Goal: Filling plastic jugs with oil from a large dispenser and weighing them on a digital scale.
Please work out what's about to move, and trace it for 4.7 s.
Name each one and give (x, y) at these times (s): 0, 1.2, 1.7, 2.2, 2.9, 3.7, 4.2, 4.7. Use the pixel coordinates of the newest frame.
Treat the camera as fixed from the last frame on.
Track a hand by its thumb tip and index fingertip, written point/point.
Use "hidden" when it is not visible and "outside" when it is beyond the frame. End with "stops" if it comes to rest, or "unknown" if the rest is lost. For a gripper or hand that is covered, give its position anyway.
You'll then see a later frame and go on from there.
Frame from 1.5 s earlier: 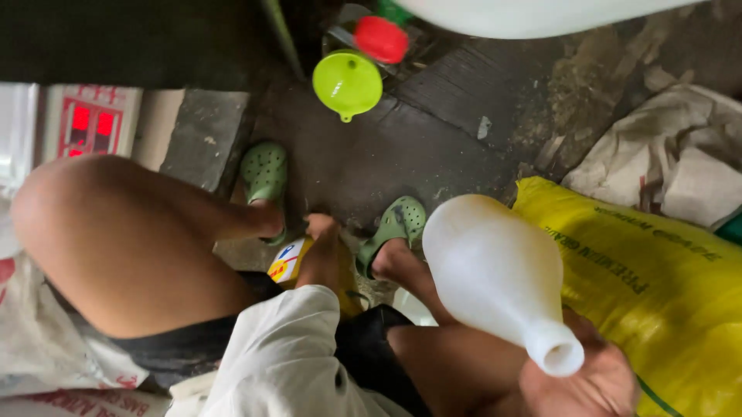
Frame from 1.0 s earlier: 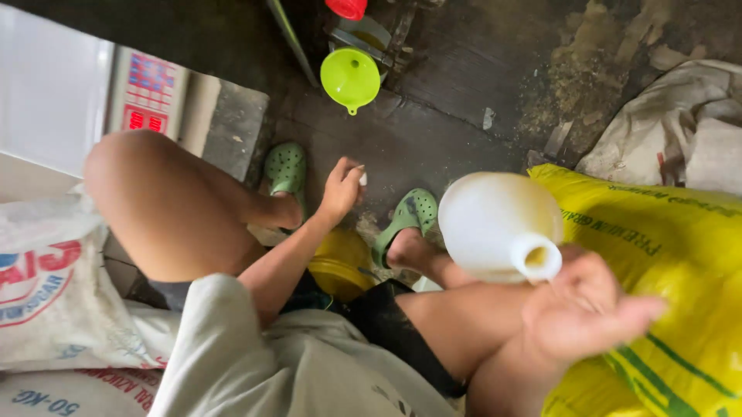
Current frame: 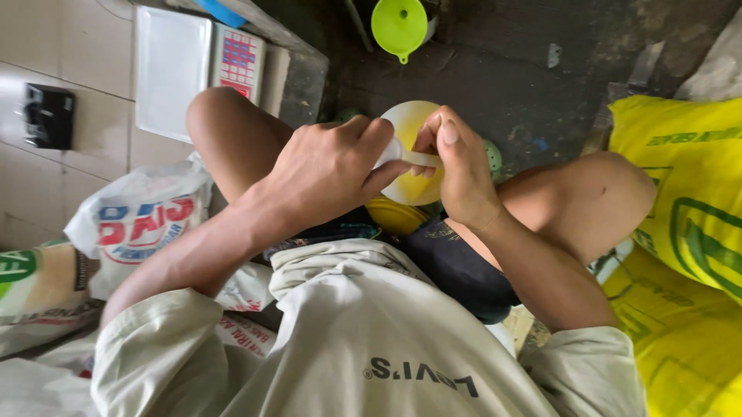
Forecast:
plastic jug with yellow oil: (415, 153) (417, 137) (397, 157) (396, 155) (375, 148) (348, 133) (198, 100) (67, 83)
small white jug cap: (388, 151) (378, 143) hidden hidden (353, 122) (323, 99) (151, 46) (1, 34)
left hand: (398, 167)/(384, 144) (378, 155)/(391, 142) (392, 163)/(392, 134) (390, 153)/(385, 127) (375, 130)/(342, 117) (258, 122)/(230, 103) (177, 165)/(162, 163) (172, 139)/(153, 134)
right hand: (447, 124)/(423, 148) (411, 106)/(410, 138) (414, 95)/(406, 142) (408, 90)/(402, 135) (384, 76)/(384, 116) (326, 47)/(340, 86) outside/(176, 38) outside/(35, 34)

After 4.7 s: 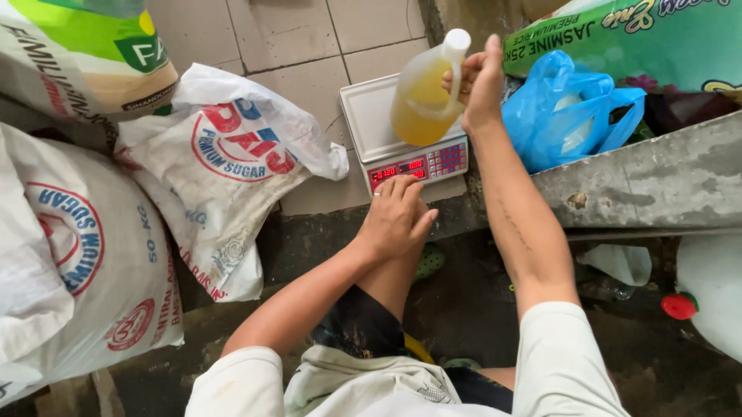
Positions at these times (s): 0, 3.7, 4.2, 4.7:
plastic jug with yellow oil: (428, 95) (503, 11) (504, 23) hidden
left hand: (433, 212)/(422, 187) outside (511, 41)/(505, 20) (526, 311)/(522, 295)
right hand: (496, 41)/(465, 67) outside unknown

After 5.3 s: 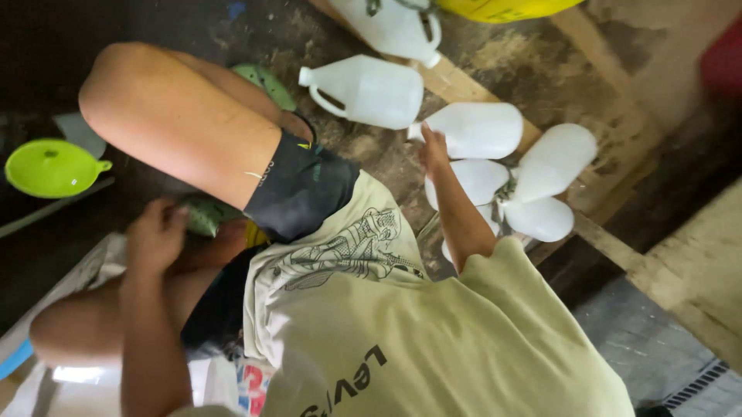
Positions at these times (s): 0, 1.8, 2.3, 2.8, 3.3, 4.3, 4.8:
empty white plastic jug: (473, 130) (99, 398) (123, 374) (123, 374) (108, 378) (125, 338) (118, 295)
left hand: (181, 209)/(171, 202) outside (148, 266)/(136, 274) (110, 265)/(99, 260) outside outside outside
right hand: (423, 121)/(434, 128) (181, 253)/(186, 230) (169, 235)/(197, 219) (150, 246)/(185, 221) (151, 265)/(176, 239) outside/(16, 398) (40, 404)/(37, 367)

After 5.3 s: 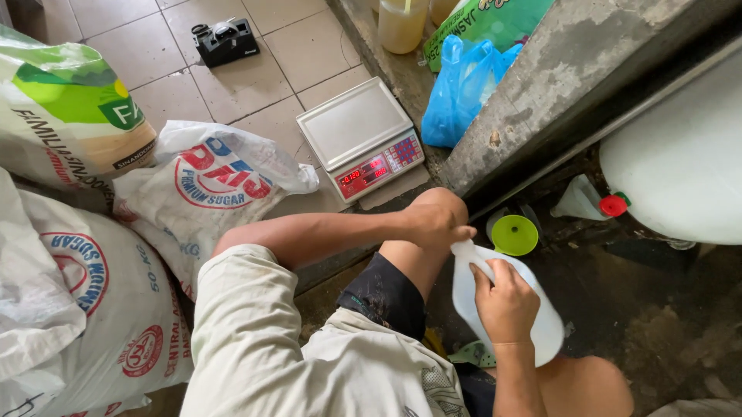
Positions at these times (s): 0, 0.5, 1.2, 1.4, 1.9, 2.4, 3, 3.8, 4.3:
empty white plastic jug: (510, 307) (503, 301) (618, 372) (648, 388) (701, 357) outside outside outside outside
left hand: (476, 230)/(432, 241) (368, 215)/(353, 219) (376, 193)/(370, 176) (431, 192)/(428, 166) (501, 266)/(499, 244) (512, 273)/(513, 253) (503, 321)/(518, 317) (452, 284)/(474, 274) (487, 247)/(479, 255)
right hand: (475, 265)/(487, 268) (517, 282)/(525, 293) outside outside (627, 307)/(669, 340) outside outside outside outside

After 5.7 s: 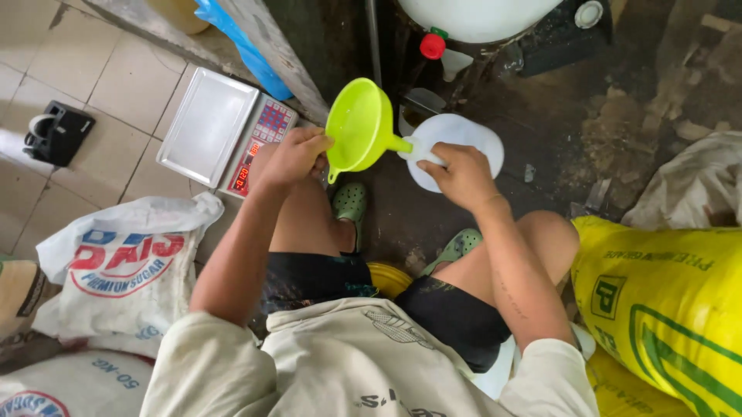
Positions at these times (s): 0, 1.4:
empty white plastic jug: (457, 153) (419, 164)
lime green funnel: (361, 125) (458, 79)
left hand: (333, 140)/(326, 156) (440, 57)/(424, 56)
right hand: (424, 162)/(436, 168) (434, 89)/(423, 89)

